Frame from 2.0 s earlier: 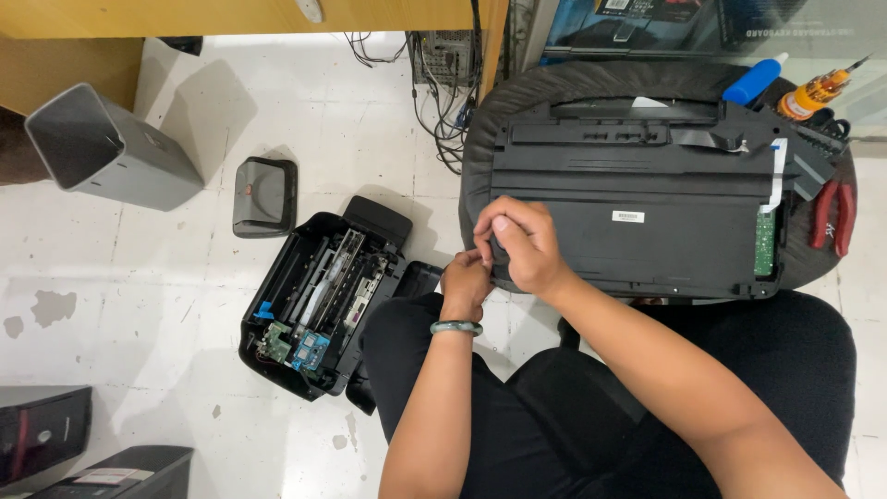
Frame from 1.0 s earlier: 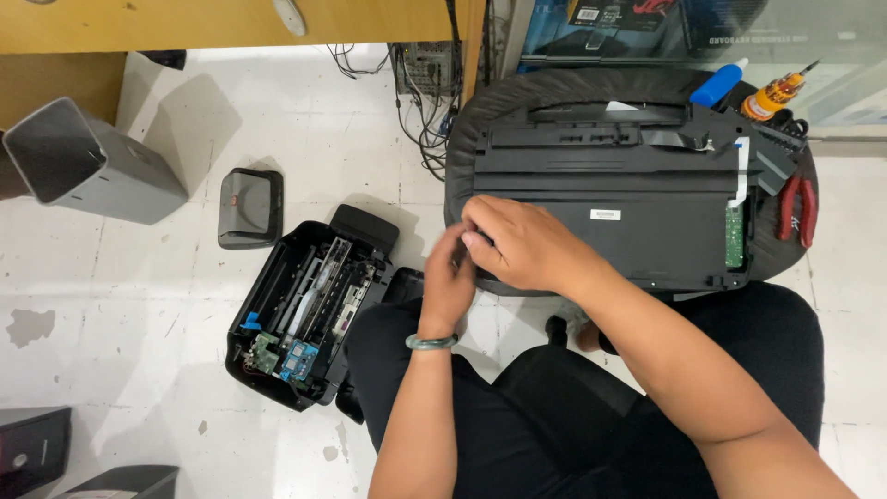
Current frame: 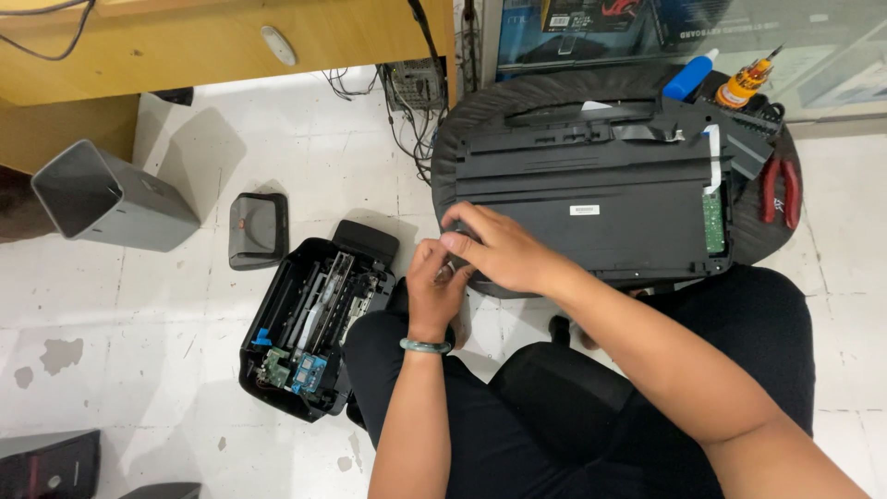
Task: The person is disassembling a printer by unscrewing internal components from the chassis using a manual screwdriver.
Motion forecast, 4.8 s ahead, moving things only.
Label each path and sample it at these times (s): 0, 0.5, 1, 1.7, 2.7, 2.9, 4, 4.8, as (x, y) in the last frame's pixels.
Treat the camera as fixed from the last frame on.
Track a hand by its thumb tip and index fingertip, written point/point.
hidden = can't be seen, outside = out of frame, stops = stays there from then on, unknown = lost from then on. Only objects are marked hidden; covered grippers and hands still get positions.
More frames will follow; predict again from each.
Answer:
black-handled screwdriver: (456, 247) (457, 251) (473, 247) (479, 254) (479, 241) (478, 237) (478, 252) (474, 249)
left hand: (473, 261)/(459, 236) (478, 253)/(454, 248) (475, 258)/(475, 227) (473, 259)/(476, 228) (461, 254)/(471, 222) (462, 252)/(472, 233) (505, 269)/(468, 257) (505, 267)/(464, 253)
right hand: (444, 236)/(440, 225) (435, 252)/(441, 245) (463, 233)/(466, 228) (468, 243)/(467, 232) (467, 235)/(466, 212) (465, 237)/(468, 212) (465, 255)/(469, 235) (466, 247)/(468, 231)

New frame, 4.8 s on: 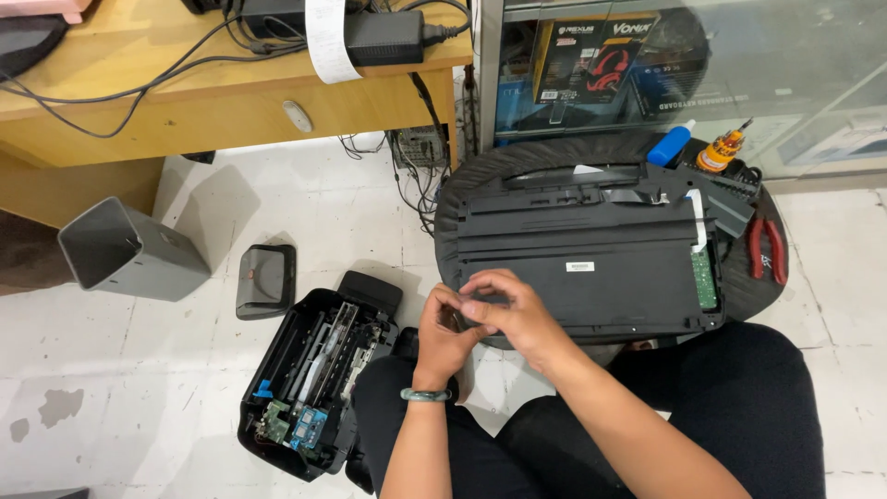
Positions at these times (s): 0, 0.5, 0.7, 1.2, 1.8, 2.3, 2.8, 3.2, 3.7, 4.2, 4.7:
left hand: (498, 325)/(459, 311) (477, 315)/(478, 295) (484, 332)/(463, 310) (462, 318)/(481, 293) (493, 321)/(474, 295) (467, 305)/(480, 291) (490, 321)/(484, 290) (474, 311)/(477, 273) (472, 315)/(460, 273) (485, 318)/(464, 278) (487, 316)/(457, 289)
right hand: (458, 308)/(461, 291) (471, 300)/(472, 286) (463, 314)/(464, 300) (458, 299)/(451, 288) (471, 298)/(462, 293) (477, 285)/(465, 280) (484, 287)/(463, 277) (475, 287)/(470, 261) (463, 290)/(470, 256) (466, 288)/(471, 254) (445, 283)/(449, 245)

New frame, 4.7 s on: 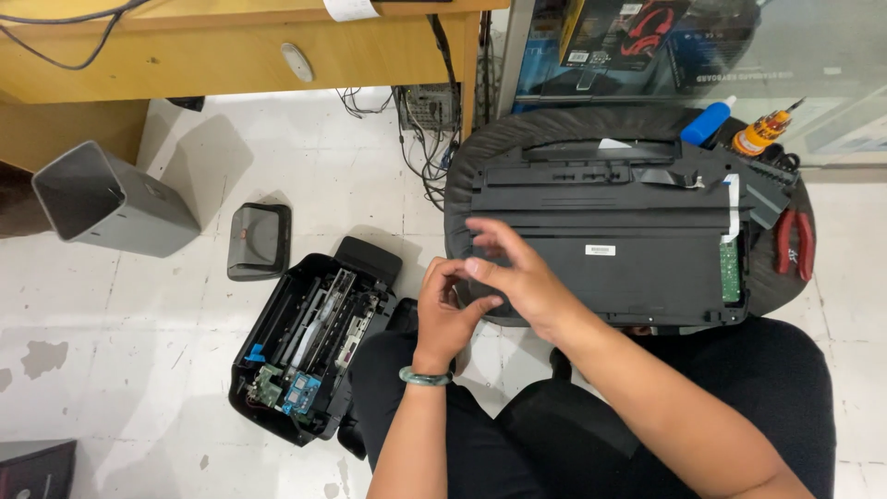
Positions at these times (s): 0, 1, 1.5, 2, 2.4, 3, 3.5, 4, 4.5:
black-handled screwdriver: (471, 284) (485, 282) (481, 286) (469, 293) (481, 284) (491, 279) (498, 273) (490, 269) (515, 268)
left hand: (504, 299)/(473, 267) (491, 294)/(492, 266) (505, 299)/(494, 260) (498, 294)/(480, 286) (472, 297)/(483, 287) (476, 302)/(471, 298) (476, 301)/(469, 302) (473, 297)/(469, 299) (481, 280)/(480, 274)
right hand: (464, 262)/(469, 220) (485, 260)/(482, 248) (475, 277)/(473, 261) (478, 281)/(463, 278) (470, 289)/(492, 275) (497, 293)/(501, 246) (500, 290)/(500, 247) (489, 283)/(502, 263) (525, 271)/(513, 248)

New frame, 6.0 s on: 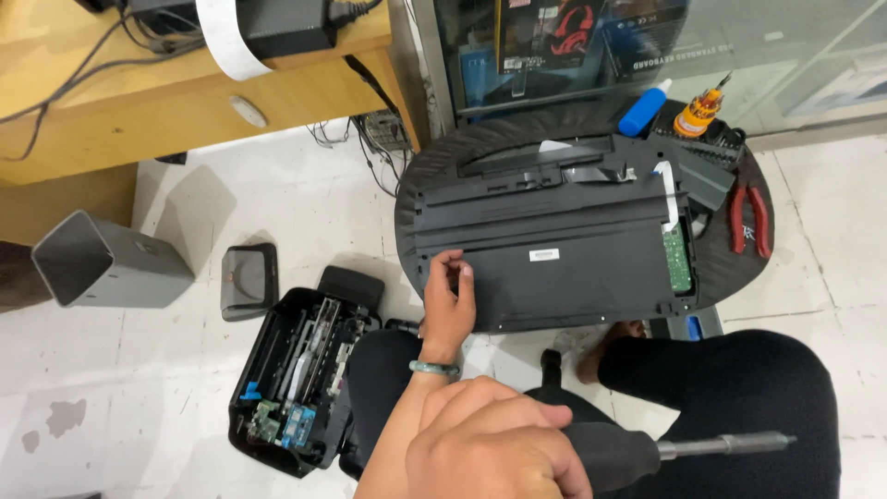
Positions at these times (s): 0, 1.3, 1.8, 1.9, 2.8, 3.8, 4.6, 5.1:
black-handled screwdriver: (651, 450) (636, 355) (731, 304) (725, 300) (751, 289) (759, 308) (784, 297) (787, 298)
left hand: (463, 269)/(460, 254) (460, 283)/(457, 255) (456, 278)/(458, 260) (457, 277)/(459, 260) (487, 274)/(497, 266) (636, 416)/(653, 408) (630, 361)/(638, 364) (627, 363)/(635, 366)
right hand: (388, 453)/(390, 440) (614, 260)/(613, 261) (757, 245)/(761, 250) (753, 242)/(749, 241) (813, 228)/(816, 233) outside (860, 282)/(847, 278) (843, 281)/(832, 277)

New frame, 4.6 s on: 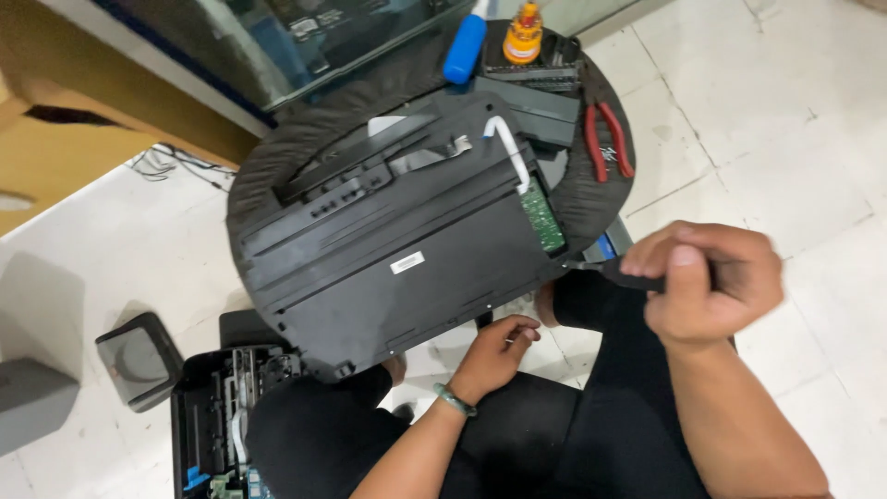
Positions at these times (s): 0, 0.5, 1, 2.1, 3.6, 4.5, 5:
black-handled screwdriver: (624, 273) (629, 269) (616, 270) (606, 267) (592, 277) (589, 271) (584, 282)
left hand: (530, 330)/(540, 326) (530, 330)/(539, 327) (528, 327)/(538, 322) (534, 327)/(544, 321) (556, 268)/(571, 253) (571, 269)/(575, 240) (545, 273)/(553, 271)
right hand: (688, 242)/(678, 234) (675, 238)/(666, 231) (680, 240)/(673, 236) (610, 240)/(595, 225) (620, 309)/(621, 283) (649, 296)/(611, 255) (583, 316)/(596, 274)

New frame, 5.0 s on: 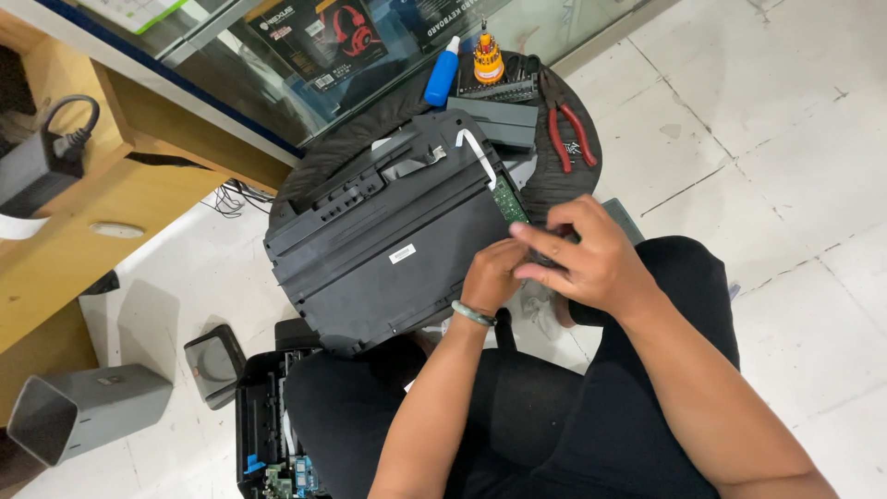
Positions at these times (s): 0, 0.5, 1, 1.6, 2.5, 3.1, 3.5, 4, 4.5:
black-handled screwdriver: (543, 252) (534, 249) (548, 240) (544, 241) (549, 241) (555, 241) (547, 238) (557, 228) (555, 234)
left hand: (528, 257)/(534, 254) (536, 249)/(530, 241) (534, 250)/(545, 230) (538, 252)/(550, 228) (533, 255)/(543, 238) (539, 251)/(551, 237) (544, 251)/(538, 233) (528, 250)/(539, 221) (539, 255)/(542, 233)
right hand: (516, 267)/(517, 228) (514, 251)/(517, 222) (544, 244)/(534, 207) (534, 247)/(538, 210) (553, 246)/(553, 217) (533, 241)/(553, 212) (557, 243)/(545, 209) (551, 229)/(556, 192) (551, 217)/(548, 201)

